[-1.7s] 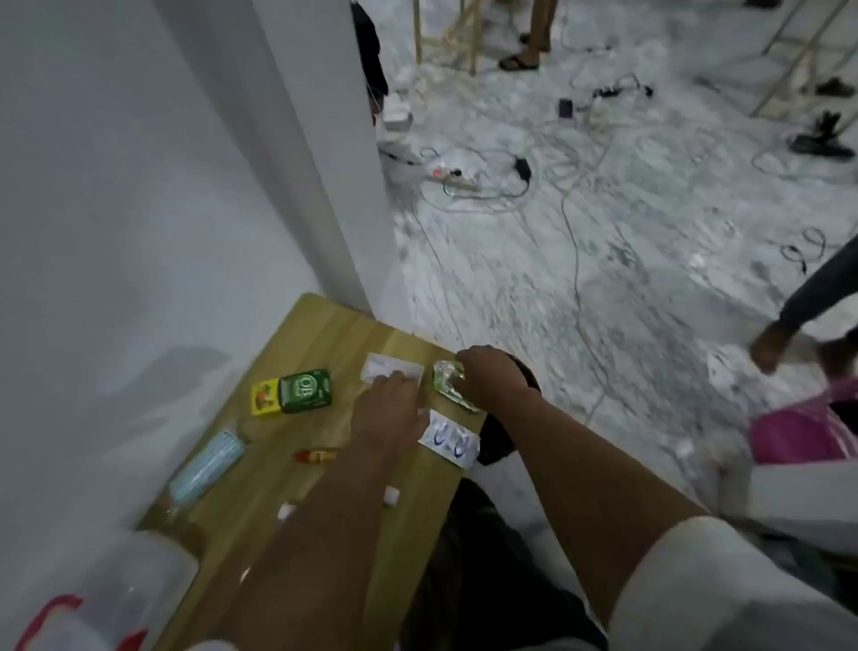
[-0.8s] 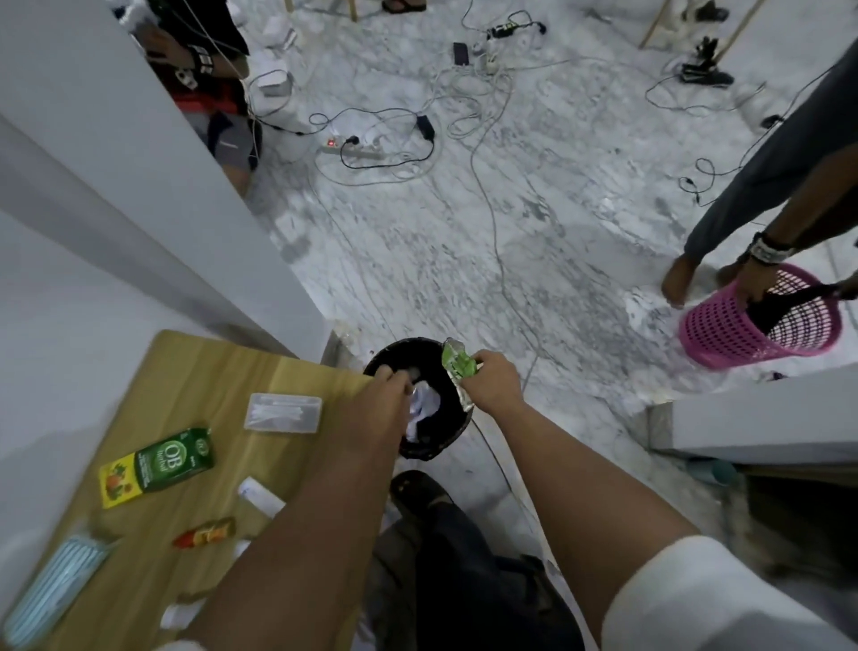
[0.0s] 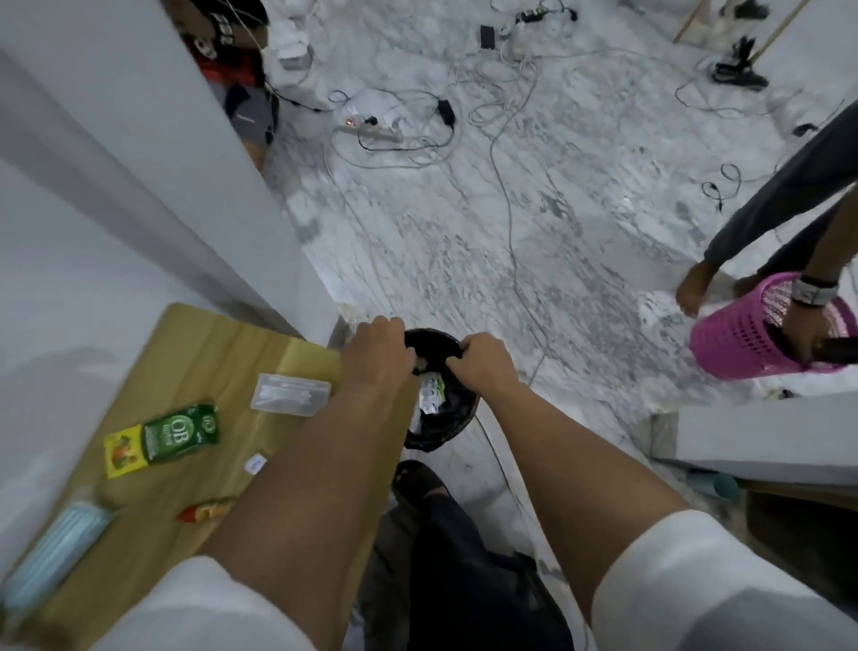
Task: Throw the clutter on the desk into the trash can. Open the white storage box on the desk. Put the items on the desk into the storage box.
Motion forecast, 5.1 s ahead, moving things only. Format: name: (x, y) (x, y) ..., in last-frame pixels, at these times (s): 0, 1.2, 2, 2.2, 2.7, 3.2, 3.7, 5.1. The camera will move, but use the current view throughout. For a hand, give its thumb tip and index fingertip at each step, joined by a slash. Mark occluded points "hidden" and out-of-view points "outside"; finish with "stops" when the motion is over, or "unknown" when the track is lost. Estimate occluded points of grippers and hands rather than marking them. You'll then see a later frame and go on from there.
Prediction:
green and yellow carton: (162, 440) (162, 440) (162, 440) (162, 440) (162, 440) (162, 440) (162, 440) outside
left hand: (406, 345)/(396, 333) outside outside outside outside outside outside outside
right hand: (455, 366)/(461, 368) outside outside outside outside outside outside outside

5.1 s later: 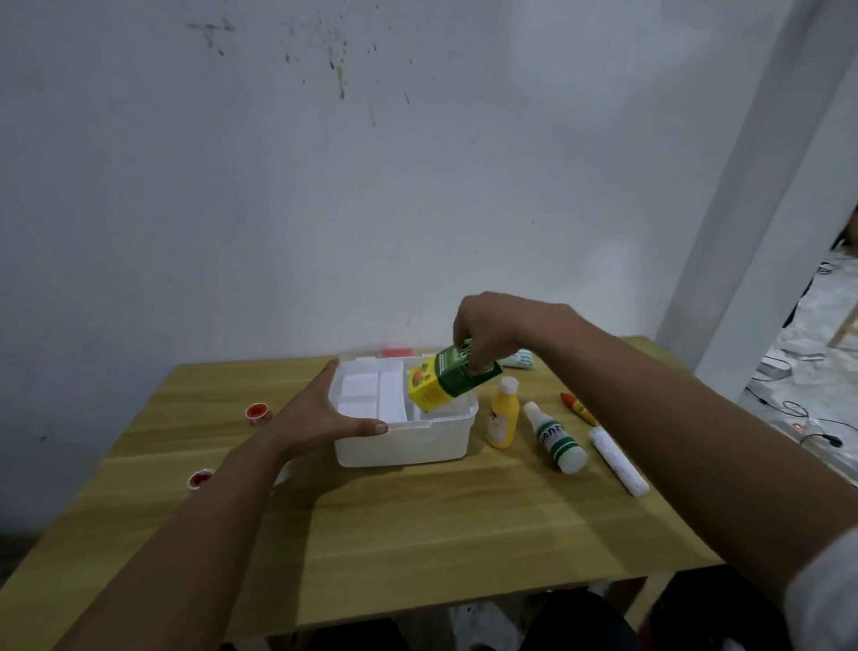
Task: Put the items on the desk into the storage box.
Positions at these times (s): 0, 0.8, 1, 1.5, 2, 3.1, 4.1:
green and yellow carton: (453, 376) (420, 407) stops
clear flat plastic case: (706, 421) (706, 421) (699, 417) (683, 407) (467, 347) hidden hidden
light blue striped packet: (517, 358) (517, 358) (517, 358) (517, 358) (517, 358) (494, 353) (477, 309)
right hand: (474, 366)/(462, 347) (446, 368)/(447, 345) (578, 341)/(578, 332) (699, 437)/(709, 425) (501, 360)/(488, 332) (496, 340)/(488, 327) (495, 331)/(496, 308)

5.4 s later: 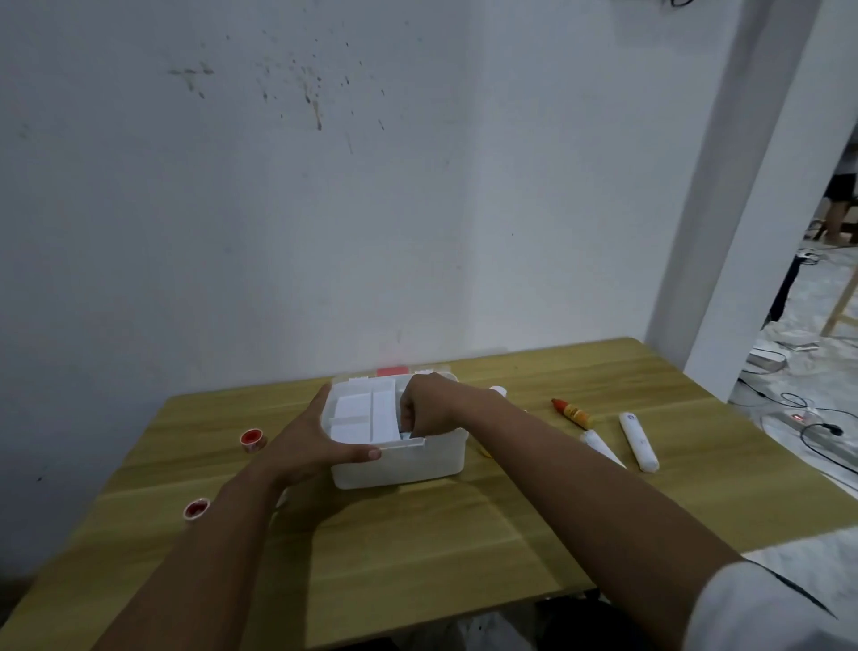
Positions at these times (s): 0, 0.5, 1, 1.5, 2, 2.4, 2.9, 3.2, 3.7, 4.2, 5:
yellow bottle with white cap: (494, 423) (494, 423) (481, 367) (439, 403) stops
white bottle with green stripes: (548, 445) (548, 445) (548, 445) (548, 445) (548, 445) (545, 447) (456, 355) (448, 407) stops
small orange bottle with red cap: (571, 413) (571, 413) (571, 413) (571, 413) (571, 413) (571, 413) (571, 413) (571, 413) (554, 396) (538, 379) (418, 406)
right hand: (415, 431)/(414, 428) (475, 374)/(472, 365) (483, 345)/(480, 331) (441, 373)/(432, 366) (508, 389)/(511, 375) (515, 421)/(525, 409) (445, 338)/(455, 329) (440, 398)/(439, 371) (533, 378)/(527, 376) (536, 383)/(537, 385) (417, 400)/(412, 392)

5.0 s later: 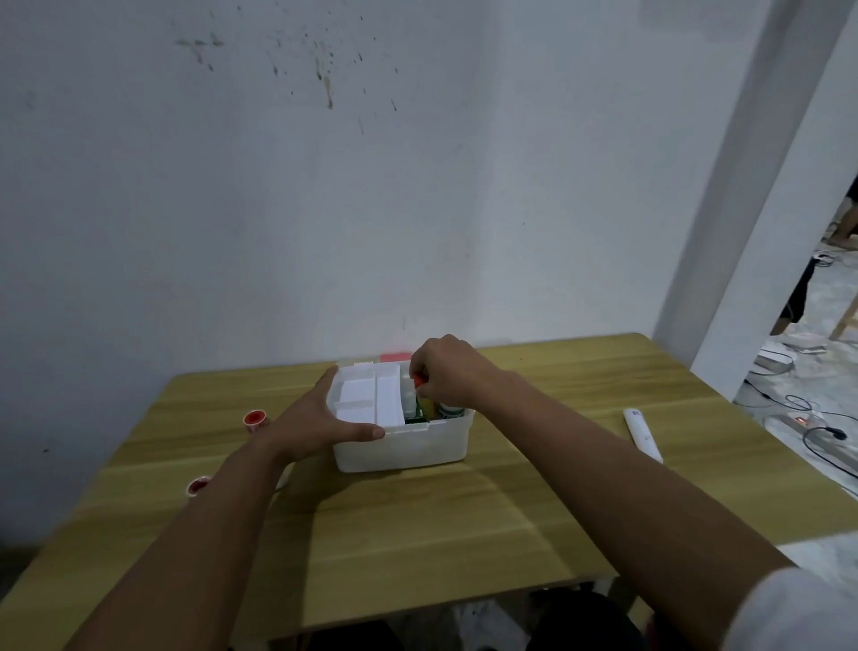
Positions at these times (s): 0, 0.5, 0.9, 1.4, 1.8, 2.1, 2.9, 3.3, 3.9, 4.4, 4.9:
white gauze roll: (612, 457) (612, 457) (612, 457) (612, 457) (601, 456) (560, 449) (451, 381) (447, 391) hidden hidden hidden
white gauze roll: (642, 435) (642, 435) (642, 435) (642, 435) (618, 454) (581, 454) (461, 373) (461, 394) hidden hidden hidden
white gauze roll: (283, 479) (283, 479) (283, 479) (283, 479) (283, 479) (283, 479) (283, 479) (283, 479) (283, 479) (268, 482) (291, 385)
left hand: (381, 432)/(361, 372) (381, 430)/(362, 372) (382, 432)/(360, 371) (382, 434)/(363, 372) (383, 434)/(362, 373) (381, 435)/(361, 373) (382, 434)/(363, 374) (383, 436)/(363, 373) (383, 429)/(353, 370) (286, 486)/(270, 470) (305, 362)/(296, 355)
right hand: (421, 387)/(417, 380) (428, 391)/(414, 385) (426, 409)/(415, 397) (570, 429)/(611, 398) (578, 447)/(591, 419) (545, 433)/(550, 417) (445, 365)/(456, 340) (438, 395)/(440, 367) (430, 406)/(460, 343) (431, 429)/(440, 369) (432, 425)/(453, 363)

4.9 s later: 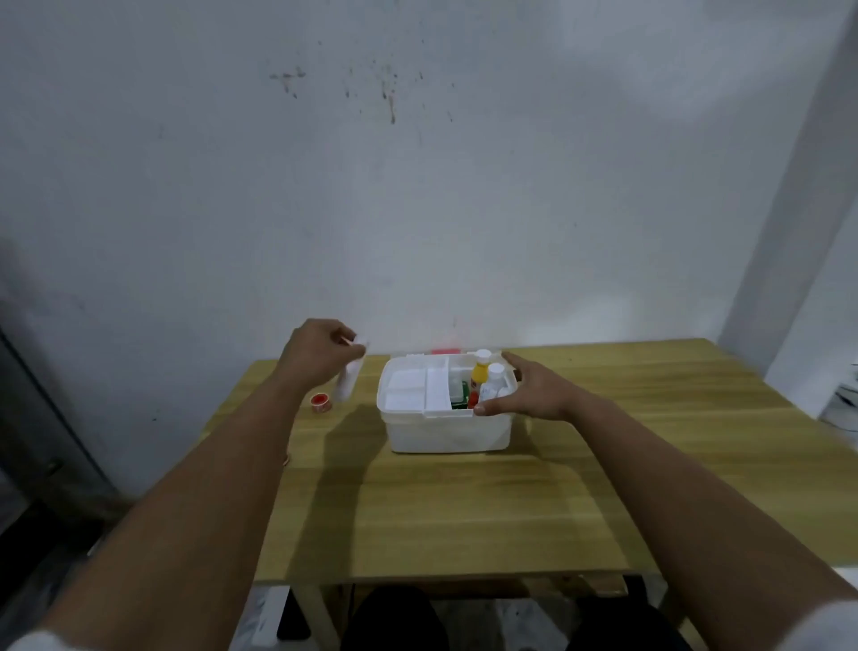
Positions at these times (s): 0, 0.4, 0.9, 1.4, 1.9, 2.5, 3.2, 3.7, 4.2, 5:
white gauze roll: (351, 369) (438, 380) stops
red and white tape roll: (273, 451) (273, 451) (274, 452) (274, 453) (318, 416) hidden hidden hidden hidden (397, 406)
red tape roll: (320, 401) (320, 401) (320, 401) (320, 401) (320, 401) (328, 393) (334, 399) (414, 366) (416, 385) (413, 397)
left hand: (364, 350)/(356, 343) (445, 363)/(429, 366) (391, 356)/(384, 366) (286, 461)/(266, 453) (328, 426)/(318, 426) (333, 392)/(324, 406) (342, 402)/(327, 408) (426, 374)/(408, 364) (413, 387)/(397, 388) (402, 347)/(385, 353)
right hand: (475, 412)/(499, 358) (476, 411)/(489, 365) (476, 412)/(486, 363) (477, 416)/(489, 363) (478, 415)/(486, 362) (484, 409)/(493, 352) (481, 413)/(489, 359) (477, 412)/(483, 366) (477, 410)/(486, 366) (475, 376)/(505, 353)

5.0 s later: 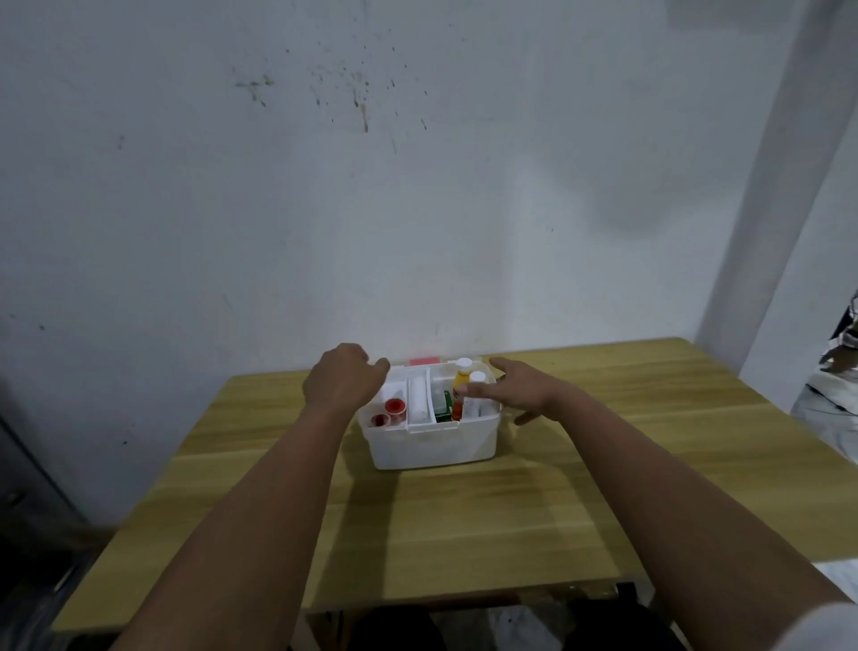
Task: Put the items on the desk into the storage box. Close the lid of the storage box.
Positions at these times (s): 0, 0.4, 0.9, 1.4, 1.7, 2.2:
left hand: (383, 359)/(365, 366) (372, 359)/(371, 396) (373, 322)/(377, 360) (362, 311)/(372, 345) (400, 389)/(375, 370) (426, 436)/(389, 380)
right hand: (458, 387)/(488, 361) (469, 347)/(474, 378) (453, 328)/(465, 352) (479, 302)/(470, 322) (446, 385)/(456, 375) (442, 438)/(467, 380)

